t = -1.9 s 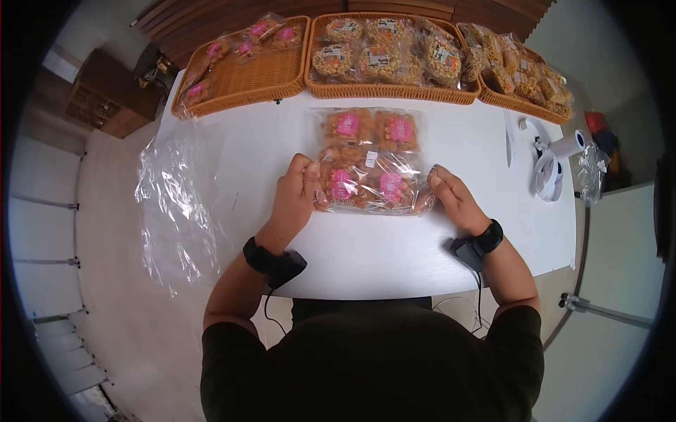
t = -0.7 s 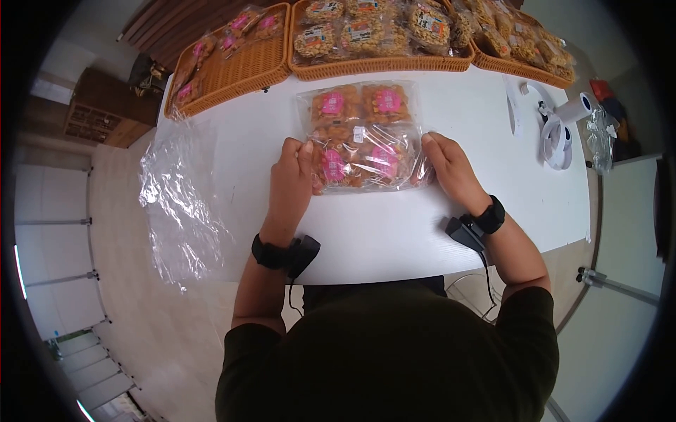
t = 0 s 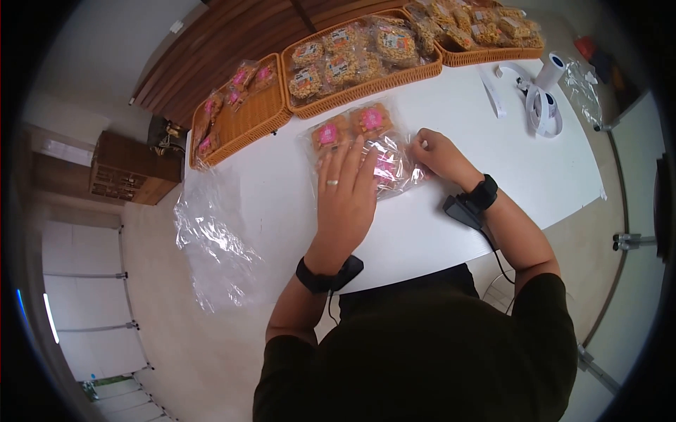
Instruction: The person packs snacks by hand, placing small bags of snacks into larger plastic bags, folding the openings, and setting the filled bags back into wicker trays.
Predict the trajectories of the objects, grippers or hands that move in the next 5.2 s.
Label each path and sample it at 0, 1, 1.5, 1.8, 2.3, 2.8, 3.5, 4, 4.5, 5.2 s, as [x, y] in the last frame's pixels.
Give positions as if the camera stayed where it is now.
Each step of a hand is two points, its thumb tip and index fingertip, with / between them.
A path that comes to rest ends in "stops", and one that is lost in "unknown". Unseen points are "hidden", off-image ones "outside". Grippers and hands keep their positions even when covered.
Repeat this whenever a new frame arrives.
large clear bag filled with pink-label snacks: [357, 151] [347, 150] [343, 149] [349, 148] [335, 140] [217, 86] [160, 137] [196, 116] [229, 92] [240, 102]
left hand: [373, 183]/[366, 152] [336, 169]/[302, 153] [323, 161]/[294, 156] [319, 161]/[311, 176] [289, 160]/[300, 146] [174, 124]/[190, 104] [149, 164]/[157, 146] [167, 146]/[176, 133] [209, 103]/[219, 96] [239, 101]/[243, 108]
right hand: [411, 146]/[416, 152] [377, 142]/[395, 110] [358, 164]/[362, 114] [379, 141]/[393, 117] [379, 128]/[377, 110] [283, 46]/[278, 58] [226, 101]/[236, 81] [232, 62]/[233, 80] [241, 63]/[242, 69] [234, 80]/[244, 73]

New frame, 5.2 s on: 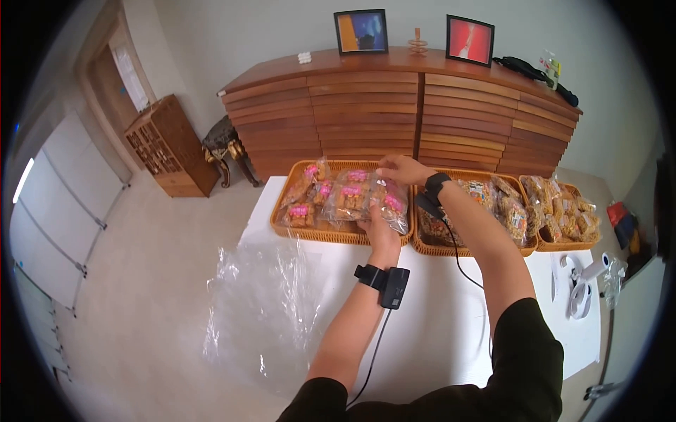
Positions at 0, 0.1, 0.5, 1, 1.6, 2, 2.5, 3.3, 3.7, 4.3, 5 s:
large clear plastic bag: [266, 311] [266, 311] [266, 311] [266, 311] [266, 311] [269, 313] [402, 299] [439, 317] [436, 311] stops
small pink-label snack packet: hidden hidden hidden hidden hidden hidden hidden hidden hidden [309, 176] [547, 276]
left hand: [372, 201]/[361, 203] [372, 203]/[362, 206] [374, 203]/[370, 197] [387, 206]/[391, 194] [246, 244]/[251, 200] [165, 271]/[163, 251] [340, 250]/[317, 220] [424, 344]/[436, 304] [319, 182]/[315, 180] [302, 172]/[296, 169] [514, 323]/[505, 307]
right hand: [377, 175]/[381, 169] [369, 181]/[370, 168] [358, 200]/[348, 184] [361, 206]/[350, 190] [275, 273]/[272, 251] [282, 254]/[281, 248] [463, 210]/[463, 211] [479, 352]/[478, 313] [488, 340]/[493, 304] [509, 313]/[511, 293] [558, 286]/[553, 276]

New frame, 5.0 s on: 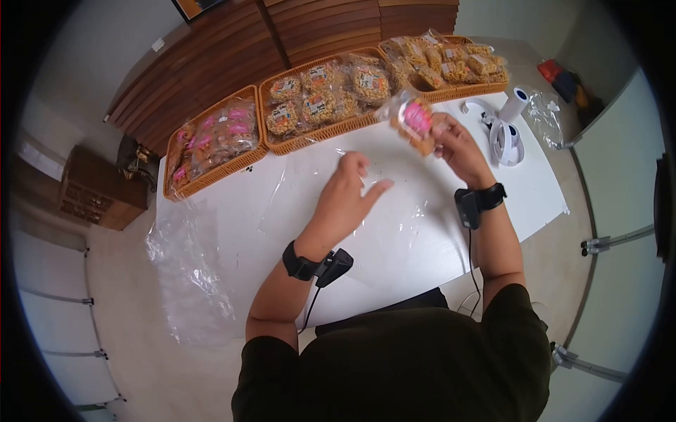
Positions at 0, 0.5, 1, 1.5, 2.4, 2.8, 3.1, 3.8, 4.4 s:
large clear plastic bag: [349, 200] [345, 208] [352, 207] [335, 202] [344, 202] [344, 202] [344, 202] [353, 201] [344, 198]
small pink-label snack packet: [413, 120] [429, 164] [395, 225] [294, 233] [298, 226] stops
small pink-label snack packet: hidden hidden hidden hidden hidden [167, 139] [256, 94] [459, 204] [326, 179]
left hand: [385, 184]/[364, 170] [386, 228]/[377, 224] [387, 210]/[383, 206] [394, 213]/[386, 202] [183, 159]/[160, 149] [167, 147]/[162, 150] [234, 120]/[237, 88] [423, 248]/[408, 231] [421, 253]/[406, 243]
right hand: [435, 127]/[428, 120] [450, 162]/[440, 155] [403, 215]/[396, 208] [324, 232]/[308, 220] [421, 215]/[405, 204] [476, 175]/[468, 173] [454, 134]/[424, 147] [468, 196]/[464, 188] [342, 185]/[335, 166]

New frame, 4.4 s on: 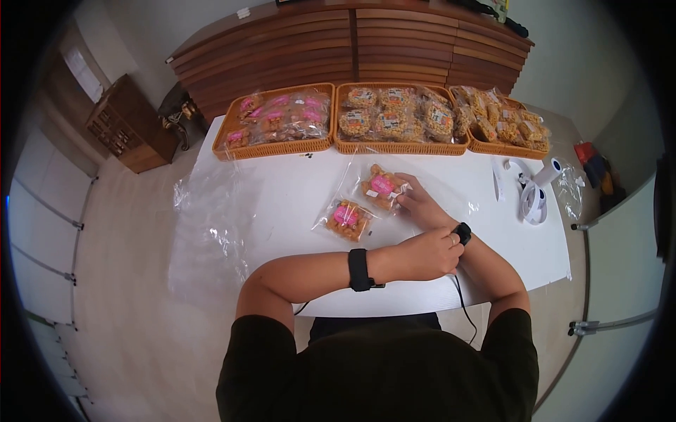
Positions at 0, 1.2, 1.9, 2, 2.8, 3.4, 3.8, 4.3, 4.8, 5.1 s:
small pink-label snack packet: [382, 187] [363, 185] stops
small pink-label snack packet: [270, 114] [270, 114] [248, 115] [240, 108] [498, 234] [389, 236] [385, 245] stops
small pink-label snack packet: [250, 105] [250, 105] [250, 105] [250, 105] [250, 105] [250, 105] [250, 105] [250, 105] [256, 111] [246, 87]
left hand: [451, 270]/[442, 258] [250, 117]/[240, 112] [242, 108]/[242, 109] [230, 107]/[228, 105] [458, 259]/[474, 240] [446, 266]/[444, 258] [432, 239]/[438, 224] [244, 111]/[242, 111] [257, 120]/[242, 116] [249, 94]/[244, 90]
right hand: [396, 196]/[393, 178] [453, 239]/[448, 222] [454, 236]/[450, 218] [462, 238]/[460, 224] [513, 232]/[508, 230] [431, 259]/[423, 245] [415, 251]/[408, 224] [459, 251]/[456, 229] [460, 241]/[458, 220] [477, 222]/[476, 206]

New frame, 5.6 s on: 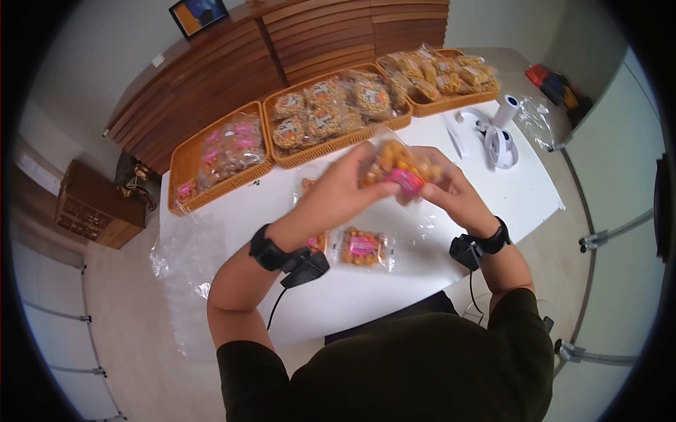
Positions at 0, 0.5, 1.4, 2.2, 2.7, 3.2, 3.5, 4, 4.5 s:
large clear plastic bag: [361, 216] [355, 217] [357, 224] [345, 227] [345, 227] [345, 227] [348, 223] [340, 229] [334, 231]
small pink-label snack packet: [401, 173] [458, 213] [362, 206] [356, 209] stops
small pink-label snack packet: [187, 190] [187, 190] [187, 190] [178, 181] [267, 140] [490, 186] [457, 232] [385, 228] [476, 198]
left hand: [395, 179]/[386, 142] [419, 253]/[410, 240] [342, 187]/[337, 180] [187, 189]/[182, 179] [247, 125]/[243, 114] [441, 239]/[448, 200] [421, 260]/[409, 249] [411, 246]/[408, 241] [403, 256]/[402, 249]
right hand: [420, 190]/[406, 155] [465, 207]/[464, 211] [382, 203]/[392, 213] [416, 220]/[416, 210] [428, 193]/[420, 187] [492, 197]/[492, 177] [470, 233]/[464, 221] [407, 232]/[394, 224] [494, 194]/[484, 189]

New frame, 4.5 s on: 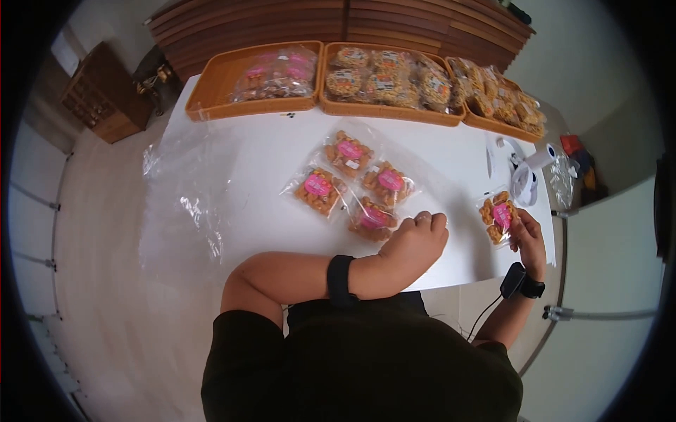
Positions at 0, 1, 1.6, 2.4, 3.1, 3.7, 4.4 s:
large clear plastic bag: [364, 190] [349, 194] [339, 197] [346, 186] [373, 202] [373, 202] [356, 195]
small pink-label snack packet: [500, 216] [326, 202] [321, 205] stops
small pink-label snack packet: hidden hidden hidden hidden [434, 105] [474, 236] [374, 181]
left hand: [421, 240]/[424, 234] [425, 241]/[425, 234] [258, 58]/[255, 60] [238, 85]/[241, 86] [417, 93]/[411, 79] [435, 212]/[434, 201] [444, 218]/[452, 202]
right hand: [515, 219]/[506, 213] [351, 194]/[348, 185] [382, 203]/[377, 195] [404, 205]/[393, 198] [470, 224]/[463, 195] [478, 256]/[474, 243] [389, 199]/[389, 179]

